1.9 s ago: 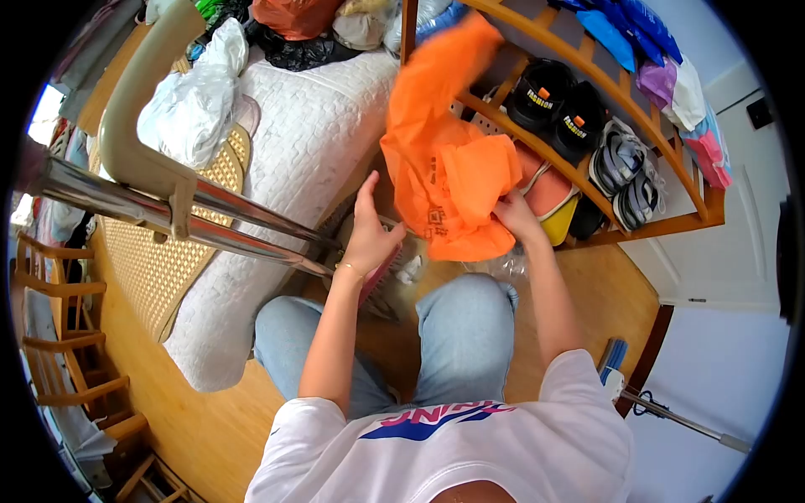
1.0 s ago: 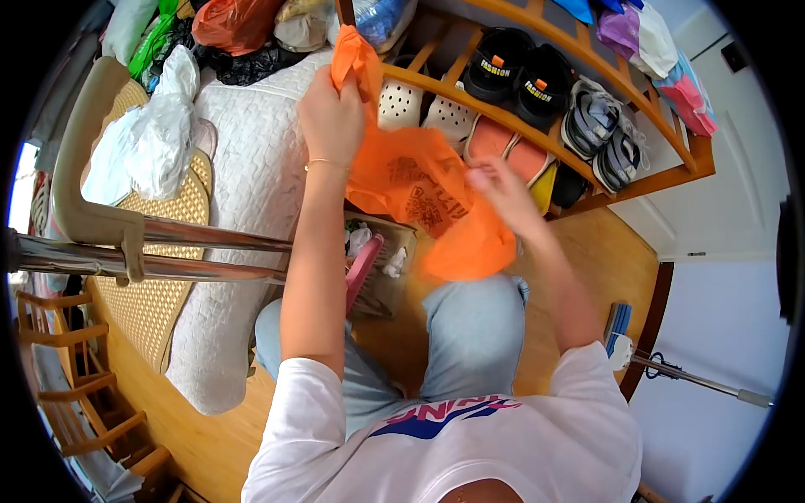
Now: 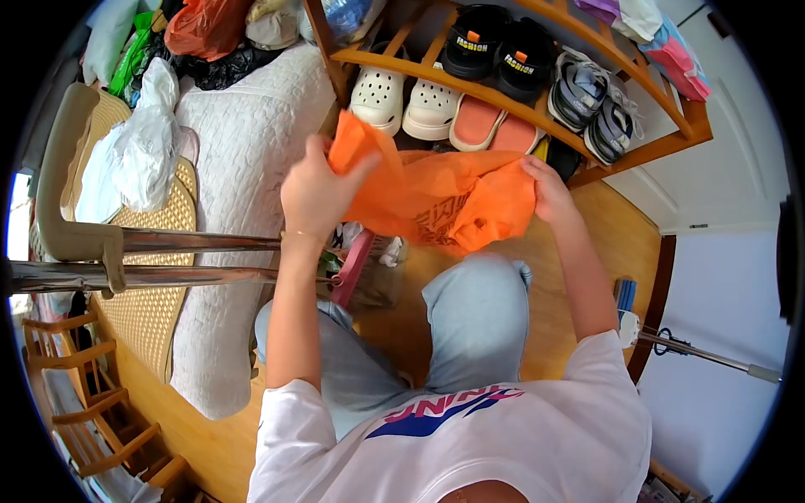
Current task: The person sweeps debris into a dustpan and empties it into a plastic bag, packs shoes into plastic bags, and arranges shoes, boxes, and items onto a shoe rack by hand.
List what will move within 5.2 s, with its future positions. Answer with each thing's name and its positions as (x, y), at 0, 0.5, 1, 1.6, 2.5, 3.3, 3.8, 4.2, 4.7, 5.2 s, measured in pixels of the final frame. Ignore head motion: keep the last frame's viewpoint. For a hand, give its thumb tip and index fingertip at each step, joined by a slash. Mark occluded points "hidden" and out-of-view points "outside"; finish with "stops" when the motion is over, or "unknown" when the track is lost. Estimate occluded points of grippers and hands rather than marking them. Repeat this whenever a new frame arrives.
orange printed plastic bag: (434, 195) (444, 209) (444, 229) (497, 227) (523, 276) (517, 270) (524, 270) (515, 259) (491, 258) (478, 314)
crumpled clear plastic bag: (503, 218) (503, 218) (503, 218) (503, 218) (503, 218) (513, 231) (514, 259) (504, 260) (475, 329) (475, 329)
left hand: (368, 156)/(332, 149) (346, 191)/(352, 190) (329, 188)/(357, 175) (396, 199)/(365, 192) (485, 253)/(481, 227) (468, 236)/(460, 204) (482, 257)/(497, 256) (472, 272)/(482, 269) (400, 296)/(393, 288) (239, 246)/(233, 228)
right hand: (520, 165)/(512, 158) (548, 175)/(538, 169) (565, 220)/(551, 215) (599, 236)/(590, 215) (599, 279)/(597, 279) (564, 267)/(563, 265) (563, 283)/(561, 273) (572, 276)/(571, 264) (571, 269)/(567, 260) (389, 266)/(386, 232)

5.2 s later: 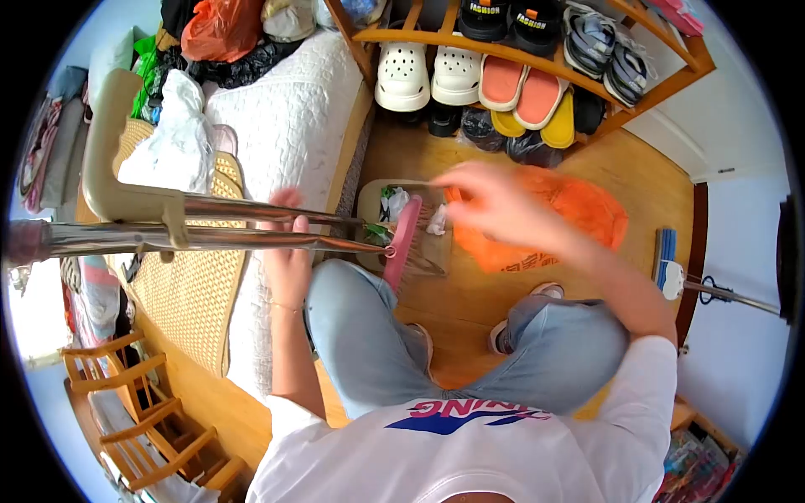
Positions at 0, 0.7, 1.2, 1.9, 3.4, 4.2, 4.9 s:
beige long-handled dustpan: (402, 226) (400, 217) (406, 218) (406, 221) (422, 219) (426, 204) (470, 238)
pink broom with metal handle: (402, 241) (442, 256) (465, 274) (476, 177) (469, 178) (514, 167) (520, 169)
paper scraps and green wrappers: (391, 207) (391, 207) (391, 207) (391, 207) (430, 215) (431, 199) (485, 238)
left hand: (295, 215)/(287, 199) (312, 209)/(315, 202) (298, 209)/(294, 193) (324, 195)/(326, 202) (359, 223)/(362, 232) (266, 236)/(283, 250) (228, 290)/(266, 289)
right hand: (447, 214)/(440, 182) (342, 259)/(355, 251) (396, 252)/(402, 249) (458, 101)/(463, 99) (559, 117)/(569, 138) (603, 115)/(613, 134) (523, 78)/(522, 77)

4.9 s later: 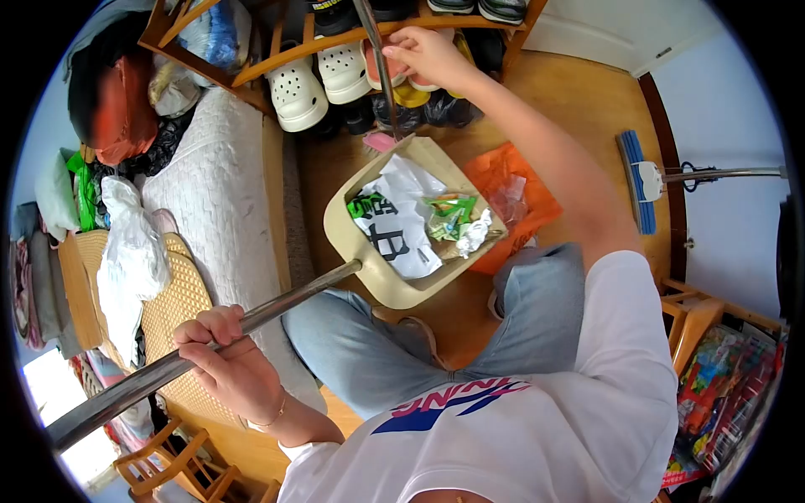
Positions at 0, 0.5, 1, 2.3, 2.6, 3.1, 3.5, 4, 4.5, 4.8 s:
orange printed plastic bag: (513, 199) (545, 179) (509, 224) (581, 174) (559, 186) (557, 193) (555, 187) (562, 192) (575, 149) (551, 149)
crumpled clear plastic bag: (508, 199) (508, 199) (508, 199) hidden hidden hidden hidden hidden hidden (554, 160)
beige long-handled dustpan: (413, 220) (520, 159) (548, 134) (656, 131) (661, 150) (663, 155) (674, 137) (657, 126) (505, 173) (443, 192)
pink broom with metal handle: (381, 142) (537, 167) stops
paper scraps and green wrappers: (413, 216) (498, 165) (522, 143) (612, 142) (622, 163) (609, 175) (559, 174) (576, 181) (570, 152) (563, 145)
left hand: (176, 352)/(207, 341) (317, 239)/(330, 240) (407, 200)/(391, 205) (594, 93)/(576, 88) (625, 128)/(632, 122) (580, 109)/(585, 114) (576, 98)/(568, 97) (413, 86)/(436, 96) (213, 270)/(250, 257) (211, 266)/(239, 266)
right hand: (385, 49)/(389, 47) (565, 175)/(581, 174) (566, 176)/(569, 178) (644, 139)/(651, 116) (649, 186)/(657, 170) (641, 198)/(637, 184) (649, 184)/(645, 176) (657, 168)/(649, 160) (646, 111)/(637, 106) (622, 115)/(627, 111)

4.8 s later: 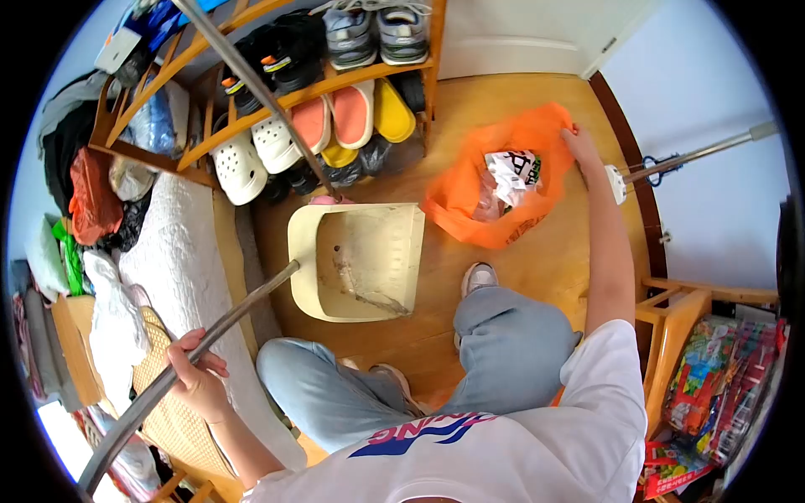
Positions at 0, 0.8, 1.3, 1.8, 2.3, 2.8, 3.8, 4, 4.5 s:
beige long-handled dustpan: (356, 262) (336, 268) (342, 282) (334, 299) (336, 295) (329, 275) (336, 273) stops
pink broom with metal handle: (327, 200) (295, 243) (254, 329) (257, 340) (258, 325) (243, 322) (234, 312) stops
left hand: (170, 342)/(193, 339) (198, 280)/(211, 288) (201, 293)/(198, 294) (111, 383)/(121, 303) (101, 359)/(124, 309) (118, 374)/(124, 350) (97, 209)/(83, 216) (40, 166)/(36, 177) unknown
right hand: (570, 129)/(576, 123) (265, 190)/(278, 177) (204, 306)/(206, 292) (194, 333)/(196, 318) (188, 324)/(191, 308) (188, 260)/(199, 243) (116, 133)/(122, 128) (66, 103)/(74, 93) unknown

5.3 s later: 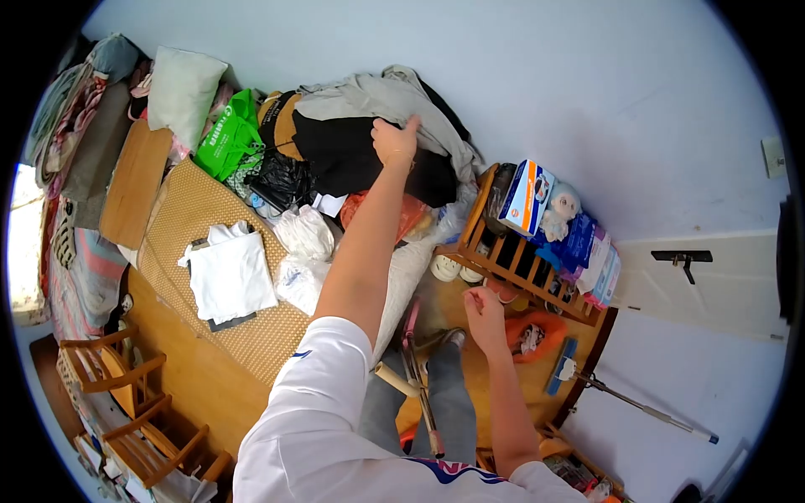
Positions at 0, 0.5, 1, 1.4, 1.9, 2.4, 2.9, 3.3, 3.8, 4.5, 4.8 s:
grey and black clothes: (375, 136) (330, 142) (227, 248) (236, 252) stops
full knotted red plastic bag: (396, 216) (396, 216) (396, 216) (396, 216) (394, 200) (376, 235) (366, 266) (350, 267) (347, 266) (346, 275) (351, 293)
blue multipack of tissues: hidden (392, 116) (392, 116) (360, 131) (363, 132) (380, 146) stops
left hand: (418, 120)/(382, 119) (272, 127)/(265, 121) (237, 229)/(225, 222) (345, 243)/(340, 232) (380, 209)/(375, 190) (380, 241)/(375, 232) (377, 277)/(376, 270) (377, 289)/(389, 278) (340, 299)/(332, 293) (342, 290)/(335, 278) (330, 300)/(329, 293)
right hand: (467, 297)/(468, 295) (465, 288)/(466, 286) (437, 245)/(440, 246) (408, 144)/(423, 129) (406, 143)/(424, 122) (397, 209)/(412, 196) (408, 255)/(415, 238) (402, 285)/(407, 263) (367, 292)/(363, 266) (354, 282)/(355, 274) (348, 297)/(351, 289)

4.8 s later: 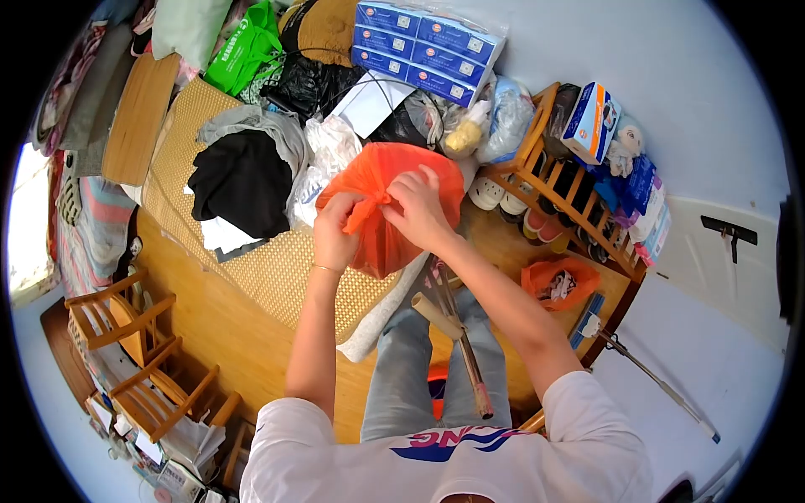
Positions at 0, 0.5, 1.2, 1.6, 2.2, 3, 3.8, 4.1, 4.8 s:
full knotted red plastic bag: (390, 204) (455, 210) (547, 312) (552, 293) (546, 273) (544, 292) (546, 279) (533, 278) (526, 257)
clear bag of blue clothes: (507, 118) (507, 118) (507, 118) (507, 118) (507, 118) (510, 111) (524, 67) outside (333, 125)
small clear bag with yellow contents: (465, 131) (465, 131) (465, 131) (476, 126) (464, 135) (449, 147) stops
left hand: (363, 209)/(363, 200) (399, 210)/(401, 206) (544, 288)/(556, 273) (491, 167)/(493, 156) (493, 102)/(495, 97) (492, 113)/(479, 114) outside/(469, 8) outside (339, 136)/(325, 112)
right hand: (386, 207)/(392, 197) (447, 221)/(455, 219) (548, 301)/(555, 304) (560, 311)/(564, 317) (570, 315)/(569, 318) (563, 333)/(562, 339) (568, 321)/(569, 331) (562, 311)/(562, 320) (562, 295)/(564, 296)

